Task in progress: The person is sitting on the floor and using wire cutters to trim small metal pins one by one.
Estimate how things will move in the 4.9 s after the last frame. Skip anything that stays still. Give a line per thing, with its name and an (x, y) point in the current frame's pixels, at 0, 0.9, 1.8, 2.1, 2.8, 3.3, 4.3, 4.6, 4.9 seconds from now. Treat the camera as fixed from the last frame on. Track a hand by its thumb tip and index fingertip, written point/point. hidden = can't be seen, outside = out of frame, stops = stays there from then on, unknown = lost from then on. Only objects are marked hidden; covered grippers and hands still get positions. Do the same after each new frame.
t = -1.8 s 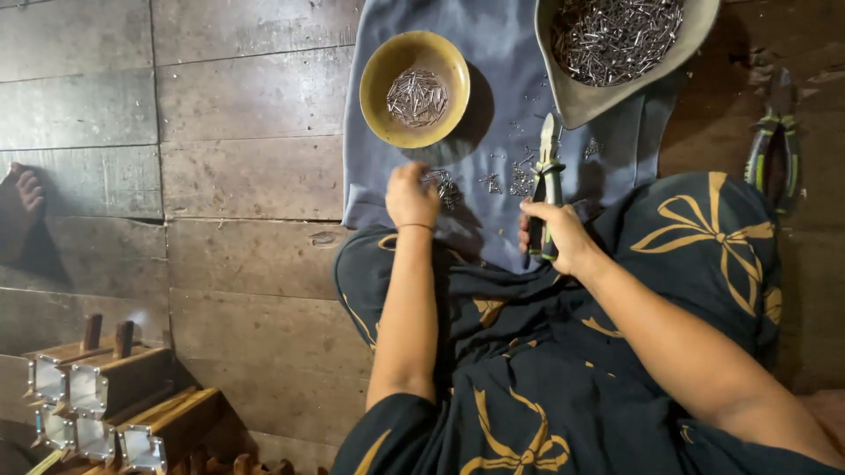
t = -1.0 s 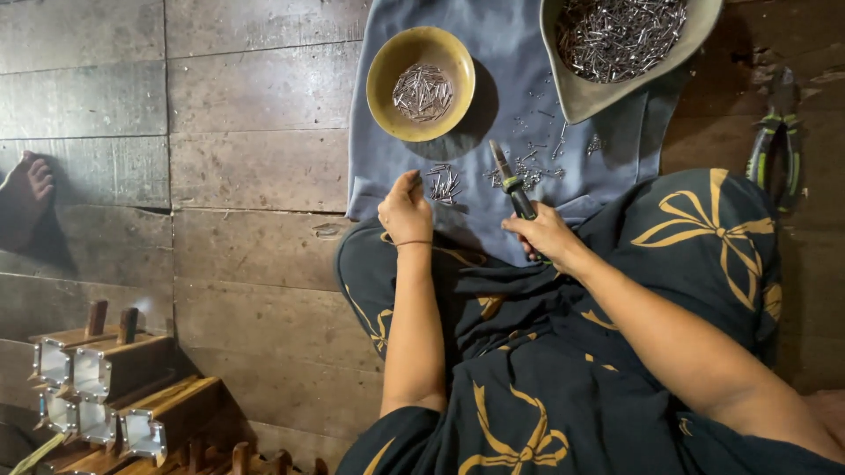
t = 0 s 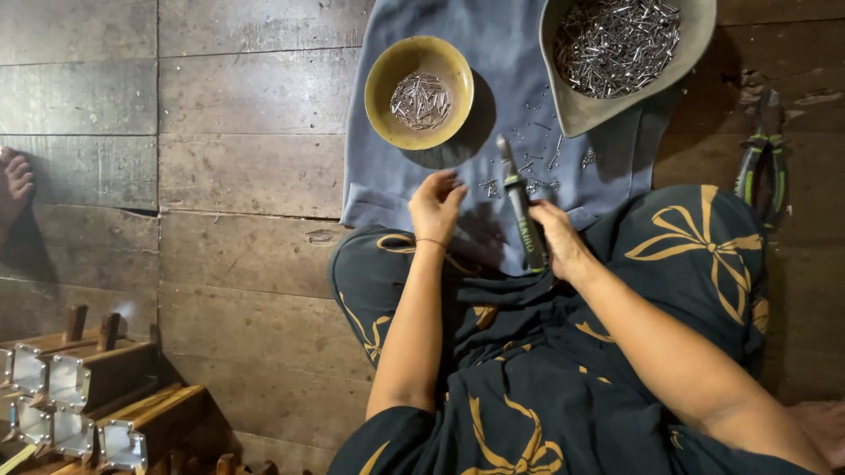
black and green wire cutters: (515, 185) (496, 196) (483, 207) (492, 197) (487, 201) (491, 202) (494, 208) stops
small metal pin: (457, 183) hidden (447, 178) (458, 175) (463, 174) (471, 174) (479, 178) stops
left hand: (466, 188)/(454, 172) (430, 204)/(427, 192) (452, 179)/(439, 168) (462, 184)/(447, 167) (467, 177)/(463, 172) (473, 179)/(468, 175) (480, 180)/(477, 180) stops
right hand: (528, 209)/(521, 206) (512, 215)/(506, 213) (498, 226)/(499, 225) (513, 200)/(500, 230) (501, 219)/(497, 237) (517, 196)/(485, 230) (489, 227)/(486, 244) (486, 246)/(488, 252) (486, 249)/(489, 251)

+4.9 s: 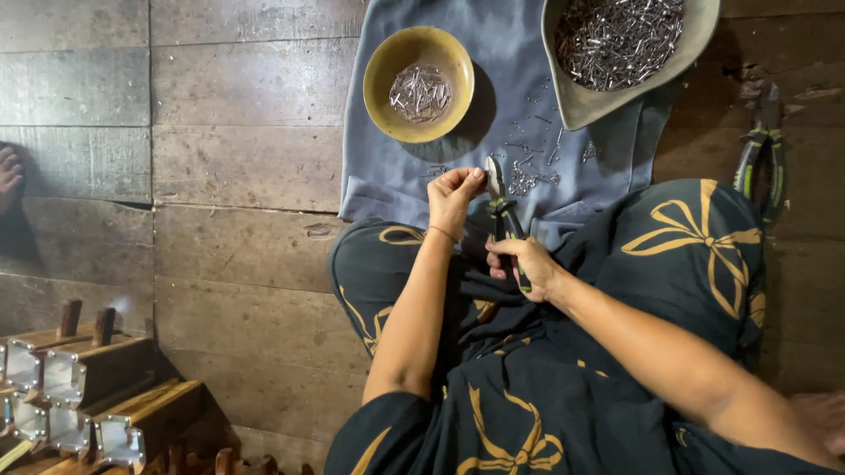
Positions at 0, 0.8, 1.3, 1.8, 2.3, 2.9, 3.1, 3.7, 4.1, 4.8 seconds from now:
black and green wire cutters: (500, 205) (524, 181) (511, 182) (493, 194) (486, 196) (483, 205) (485, 203) (490, 196) (490, 193) (494, 202)
small metal pin: hidden hidden (436, 172) (444, 171) (459, 179) (447, 172) (447, 169) (459, 171) (469, 166) (481, 172)
left hand: (480, 170)/(480, 175) (442, 192)/(447, 193) (437, 174)/(429, 160) (441, 173)/(426, 148) (463, 182)/(439, 148) (448, 172)/(424, 148) (443, 169)/(418, 150) (456, 172)/(442, 153) (471, 171)/(466, 165) (481, 174)/(478, 173)
right hand: (486, 244)/(489, 246) (507, 216)/(510, 218) (503, 205)/(508, 218) (509, 209)/(502, 206) (503, 209)/(498, 212) (498, 222)/(500, 213) (499, 219)/(502, 209) (508, 199)/(503, 225) (513, 194)/(496, 233) (500, 212)/(485, 231)

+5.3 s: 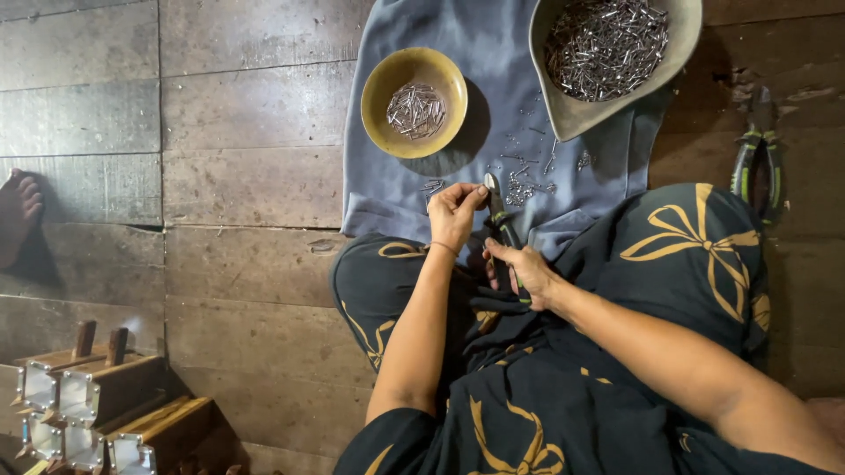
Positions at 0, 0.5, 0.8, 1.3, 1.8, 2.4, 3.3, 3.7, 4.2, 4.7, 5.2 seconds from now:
black and green wire cutters: (499, 219) (509, 204) (530, 186) (517, 192) (490, 202) (485, 206) (489, 204) (491, 207) (494, 211) (502, 217) (506, 210)
small metal pin: (486, 187) (411, 138) hidden hidden hidden hidden hidden hidden hidden hidden hidden
small metal pin: hidden hidden hidden hidden (445, 184) (456, 186) (468, 179) (473, 180) (477, 181) (488, 188) (478, 175)
left hand: (486, 188)/(485, 189) (419, 153)/(416, 141) (425, 196)/(426, 184) (426, 185)/(423, 181) (445, 186)/(443, 181) (457, 191)/(459, 185) (468, 182)/(469, 182) (472, 182)/(472, 183) (477, 181)/(478, 184) (489, 187)/(490, 189) (478, 175)/(479, 178)
right hand: (486, 240)/(485, 257) (496, 231)/(496, 246) (508, 215)/(515, 228) (501, 221)/(511, 230) (510, 225)/(501, 216) (503, 209)/(503, 231) (520, 197)/(484, 231) (515, 206)/(487, 226) (499, 224)/(489, 248) (493, 244)/(493, 253) (497, 236)/(494, 247)

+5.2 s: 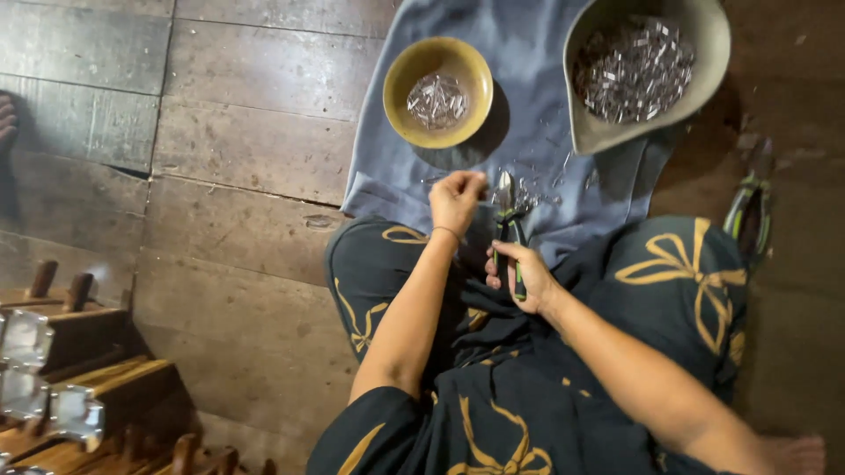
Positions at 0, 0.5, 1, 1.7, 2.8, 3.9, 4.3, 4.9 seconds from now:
black and green wire cutters: (507, 216) (531, 201) (510, 203) (490, 216) (492, 209) (495, 213) (497, 216) (504, 220)
small metal pin: hidden hidden (441, 186) (456, 181) (475, 182) (483, 184) (486, 187) (492, 186)
left hand: (484, 178)/(484, 182) (431, 202)/(431, 201) (444, 192)/(439, 189) (454, 184)/(447, 181) (474, 185)/(472, 183) (483, 188)/(479, 185) (483, 189)/(482, 189) (491, 189)/(491, 192)
right hand: (495, 240)/(490, 251) (512, 223)/(511, 232) (500, 223)/(506, 240) (505, 237)/(501, 226) (505, 231)/(490, 248) (510, 221)/(484, 235) (515, 217)/(482, 236) (496, 245)/(489, 256)

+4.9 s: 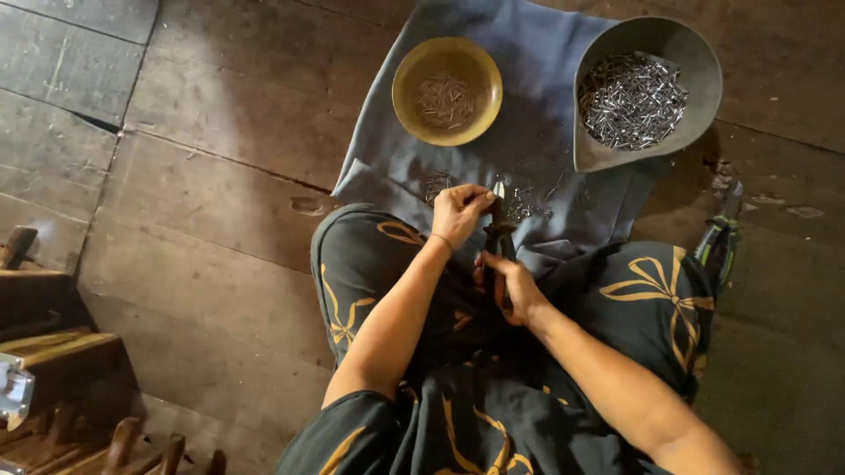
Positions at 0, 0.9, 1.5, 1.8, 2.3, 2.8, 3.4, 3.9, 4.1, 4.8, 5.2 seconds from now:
black and green wire cutters: (499, 228) (531, 215) (515, 208) (496, 215) (491, 213) (496, 210) (496, 209) (494, 213) stops
small metal pin: hidden hidden (464, 186) (463, 183) (472, 190) (480, 185) (481, 183) (484, 184) (484, 186) stops
left hand: (492, 197)/(491, 199) (445, 207)/(449, 204) (461, 189)/(460, 173) (463, 187)/(457, 168) (471, 193)/(467, 172) (481, 190)/(479, 181) (479, 185)/(480, 182) (482, 186)/(482, 184) (485, 188)/(482, 186) stops
right hand: (489, 252)/(479, 262) (508, 236)/(508, 248) (525, 226)/(502, 232) (505, 240)/(506, 231) (516, 229)/(504, 239) (520, 221)/(487, 235) (512, 227)/(488, 244) (516, 223)/(481, 231) (507, 229)/(480, 235) (517, 223)/(482, 235) (514, 223)/(483, 235)

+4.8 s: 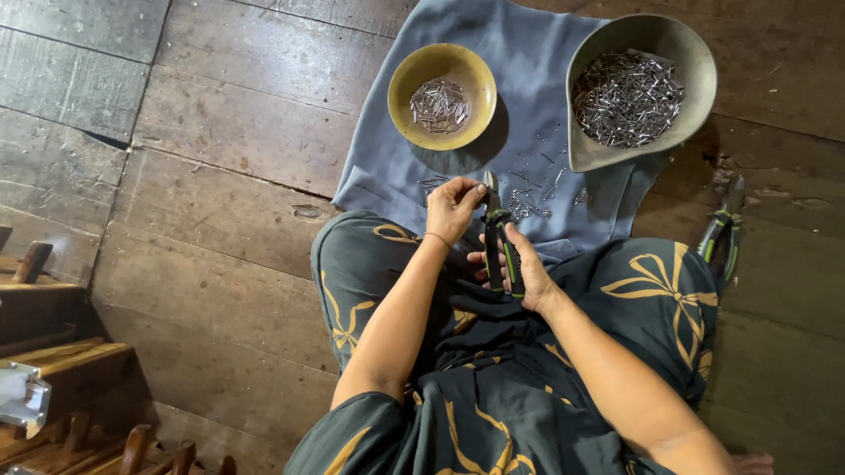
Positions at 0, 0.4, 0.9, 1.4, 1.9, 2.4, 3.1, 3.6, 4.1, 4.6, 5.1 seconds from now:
black and green wire cutters: (495, 216) (495, 219) (497, 224) (498, 224) (521, 210) (515, 209) (511, 209) (510, 211) (511, 211) (490, 218) (491, 214)
small metal pin: hidden hidden hidden hidden hidden hidden (432, 184) (433, 187) (433, 180) (453, 183) (473, 188)
left hand: (481, 190)/(482, 187) (485, 191)/(484, 189) (489, 195)/(488, 196) (483, 191)/(484, 194) (414, 158)/(413, 148) (435, 207)/(435, 196) (430, 199)/(433, 185) (433, 196)/(427, 167) (430, 186)/(434, 176) (451, 184)/(444, 180) (474, 192)/(465, 185)
right hand: (515, 222)/(481, 235) (512, 223)/(482, 235) (480, 254)/(480, 263) (482, 262)/(482, 261) (500, 236)/(502, 243) (496, 239)/(501, 246) (495, 241)/(501, 247) (492, 241)/(500, 246) (492, 241)/(500, 246) (500, 241)/(494, 231) (512, 222)/(491, 248)

